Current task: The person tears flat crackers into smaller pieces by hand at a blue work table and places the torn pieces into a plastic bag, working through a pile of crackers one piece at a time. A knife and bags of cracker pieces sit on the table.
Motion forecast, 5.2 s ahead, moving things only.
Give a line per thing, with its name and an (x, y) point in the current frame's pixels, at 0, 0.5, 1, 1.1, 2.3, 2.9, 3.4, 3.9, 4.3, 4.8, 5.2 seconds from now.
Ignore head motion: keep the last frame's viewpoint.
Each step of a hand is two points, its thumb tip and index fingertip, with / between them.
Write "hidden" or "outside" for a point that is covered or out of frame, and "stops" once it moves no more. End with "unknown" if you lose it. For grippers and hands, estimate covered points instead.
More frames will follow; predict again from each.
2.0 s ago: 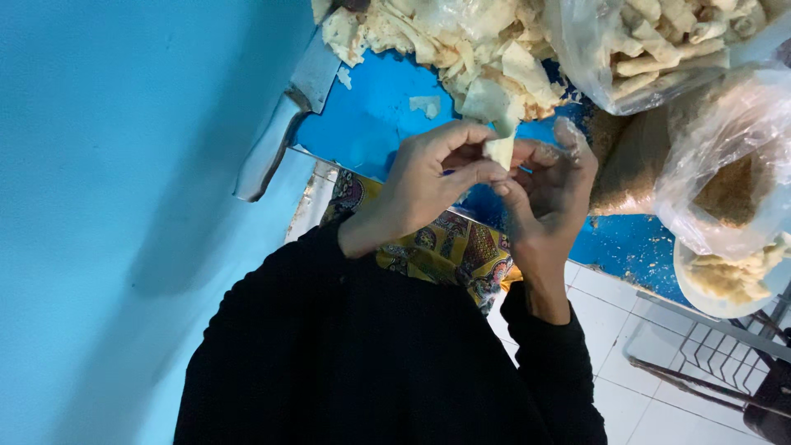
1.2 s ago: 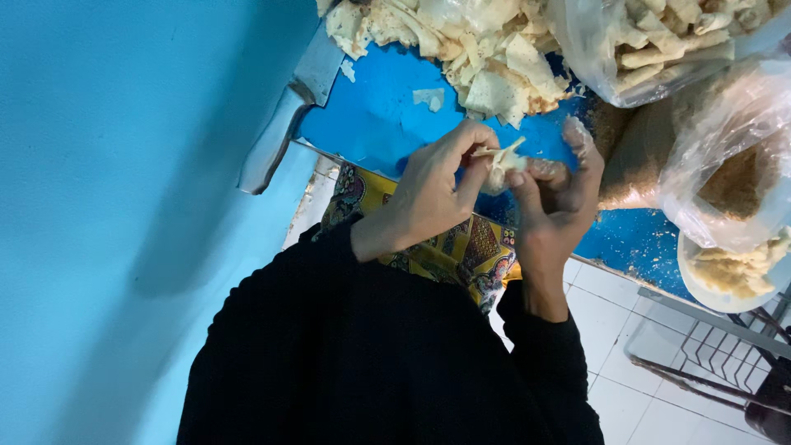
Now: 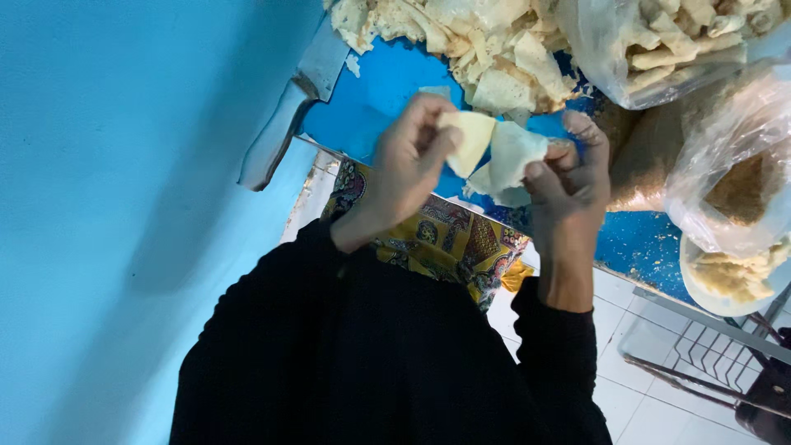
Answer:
pale triangular wrapper piece: (482, 183) (482, 183) (482, 183) (482, 183) (482, 183) (482, 183) (482, 183) (500, 184) (501, 186) stops
pale triangular wrapper piece: (514, 153) (469, 136) (441, 118) stops
pale triangular wrapper piece: (467, 138) (422, 107) (402, 95) stops
left hand: (456, 133)/(454, 114) (414, 110)/(420, 81) (461, 196)/(481, 186) (466, 196)/(487, 185) (465, 205)/(481, 195) (465, 208)/(483, 197) (464, 211)/(485, 196) (462, 209)/(486, 195) (458, 208)/(481, 195) (455, 208)/(466, 197) (458, 208)/(451, 188)
right hand: (526, 166)/(569, 123) (519, 146)/(562, 105) (703, 295)/(746, 261) (669, 299)/(718, 260) (621, 279)/(632, 254) (542, 190)/(524, 152) (552, 176)/(525, 144) (520, 195)/(495, 164) (533, 186)/(523, 155) (720, 187)/(734, 171) (690, 190)/(697, 183)

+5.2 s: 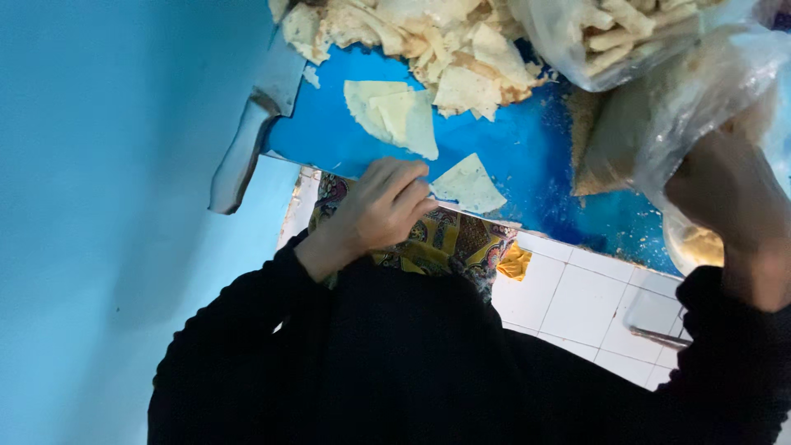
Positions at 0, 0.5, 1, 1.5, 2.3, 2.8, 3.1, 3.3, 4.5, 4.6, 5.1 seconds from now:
pale triangular wrapper piece: (468, 185) (468, 185) (472, 186) (476, 185) (474, 166) (477, 161) (474, 164) (479, 160) hidden hidden hidden
pale triangular wrapper piece: (407, 120) (407, 120) (407, 120) (407, 120) (407, 120) (407, 120) (407, 120) (407, 120) (414, 128) (414, 128) (460, 167)
left hand: (436, 207)/(427, 189) (443, 194)/(436, 184) (443, 191)/(436, 183) (451, 210)/(462, 194) (463, 191)/(465, 183) (459, 181)/(462, 171) (456, 189)/(461, 179) (461, 177)/(462, 168) (396, 123)/(391, 105) (396, 121)/(392, 110) (432, 187)/(444, 159)
right hand: (669, 163)/(675, 155) (570, 200)/(592, 182) (506, 205)/(504, 190) (500, 200)/(507, 177) (479, 188)/(491, 156) (483, 185)/(493, 149) (486, 189)/(489, 166) (488, 180)/(493, 158) (561, 118)/(585, 87) (584, 108)/(608, 68) (495, 189)/(490, 149)

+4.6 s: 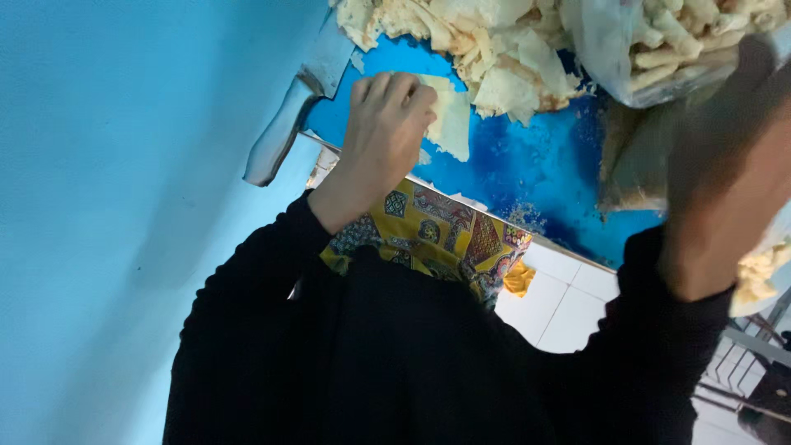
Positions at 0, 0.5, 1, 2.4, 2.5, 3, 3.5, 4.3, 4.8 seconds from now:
pale triangular wrapper piece: (450, 124) (491, 167) (507, 192) (514, 190) (514, 190) (501, 188) (497, 177) (509, 190) (508, 182)
left hand: (432, 115)/(430, 103) (461, 184)/(476, 156) (475, 221)/(495, 208) (470, 218)/(495, 208) (468, 217)/(492, 207) (472, 186)/(473, 174) (474, 187)/(466, 170) (464, 202)/(491, 185) (473, 207)/(489, 194)
right hand: (620, 122)/(650, 84) (522, 192)/(524, 152) (547, 200)/(512, 164) (695, 188)/(707, 172) (688, 180)/(701, 169) (708, 191)/(718, 171) (503, 197)/(506, 180) (534, 209)/(549, 178) (510, 216)/(533, 176)

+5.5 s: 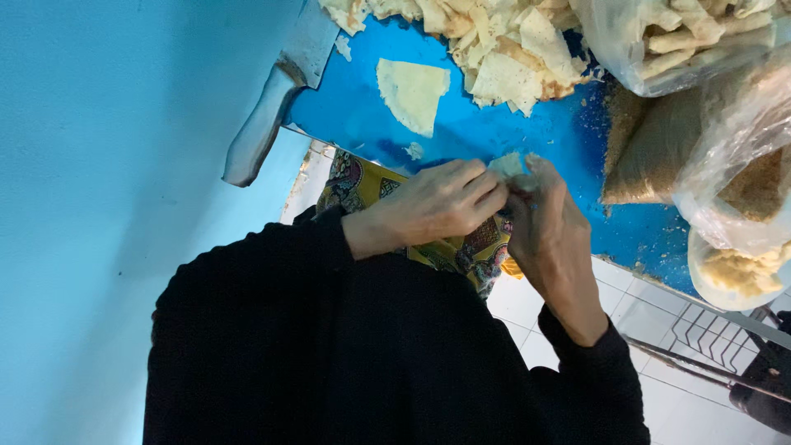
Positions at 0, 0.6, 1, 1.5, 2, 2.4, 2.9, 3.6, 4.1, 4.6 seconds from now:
pale triangular wrapper piece: (508, 171) (512, 165) (521, 170) (514, 154) hidden hidden hidden hidden hidden hidden
pale triangular wrapper piece: (413, 93) (413, 93) (413, 93) (413, 93) (422, 89) (516, 165) (526, 183) (471, 149) (504, 169) (497, 180)
pale torn wrapper piece: hidden hidden hidden hidden hidden hidden hidden (516, 163) (456, 45) (456, 45)
left hand: (482, 202)/(495, 188) (487, 185)/(492, 176) (489, 186)/(495, 176) (502, 165)/(502, 102) (417, 74)/(404, 71) (493, 157)/(487, 133) (511, 204)/(517, 176) (462, 142)/(462, 156) (496, 192)/(507, 182) (477, 195)/(487, 186)
right hand: (512, 194)/(531, 162) (518, 185)/(537, 159) (526, 188)/(543, 155) (540, 180)/(553, 123) (688, 113)/(739, 63) (522, 178)/(596, 111) (549, 185)/(588, 125) (542, 165)/(591, 93) (615, 166)/(653, 128) (691, 300)/(732, 262)

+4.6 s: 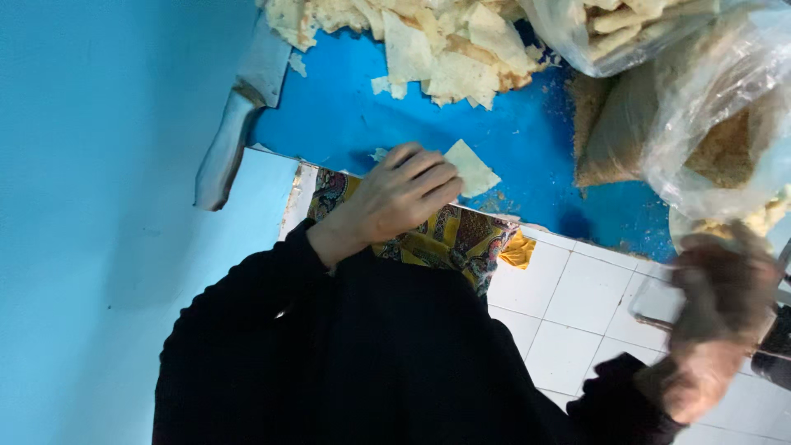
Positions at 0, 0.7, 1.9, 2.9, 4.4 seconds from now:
pale triangular wrapper piece: (470, 169) (470, 169) (464, 181) (465, 180) (449, 176)
left hand: (452, 193)/(459, 183) (444, 200)/(451, 196) (440, 207)/(450, 198) (436, 202)/(450, 196) (430, 200)/(433, 192)
right hand: (678, 275)/(713, 233) (572, 184)/(553, 124) (498, 179)/(462, 165) (699, 154)/(702, 136) (476, 206)/(462, 180)

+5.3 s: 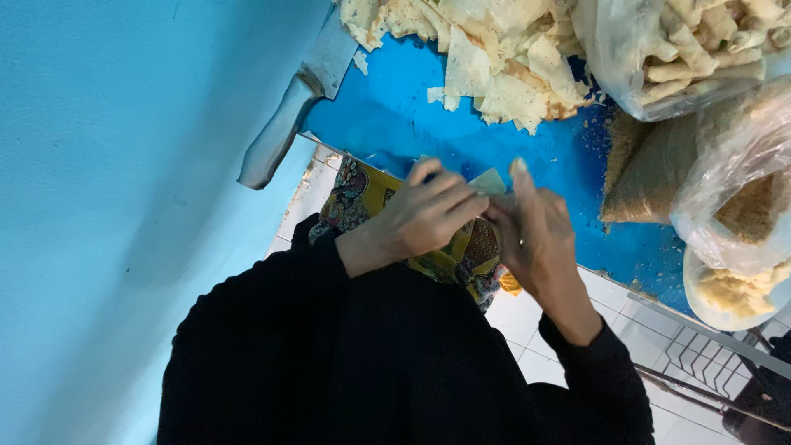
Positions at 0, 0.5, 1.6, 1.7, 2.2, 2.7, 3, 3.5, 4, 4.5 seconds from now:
pale ragged wrapper piece: hidden hidden hidden hidden hidden (548, 72) (534, 99) (536, 166) (514, 185) (514, 150)
left hand: (474, 210)/(480, 200) (470, 206)/(476, 193) (477, 210)/(482, 178) (484, 210)/(489, 162) (475, 168)/(479, 119) (473, 166)/(479, 124) (505, 125)/(499, 71) (515, 155)/(513, 134) (496, 205)/(498, 186) (500, 148)/(500, 148)
right hand: (493, 210)/(514, 165) (492, 208)/(510, 169) (507, 209)/(515, 172) (502, 211)/(513, 162) (664, 105)/(693, 81) (574, 68)/(597, 9) (572, 83)/(595, 31) (553, 142)/(582, 94) (711, 319)/(747, 292) (664, 312)/(704, 285)

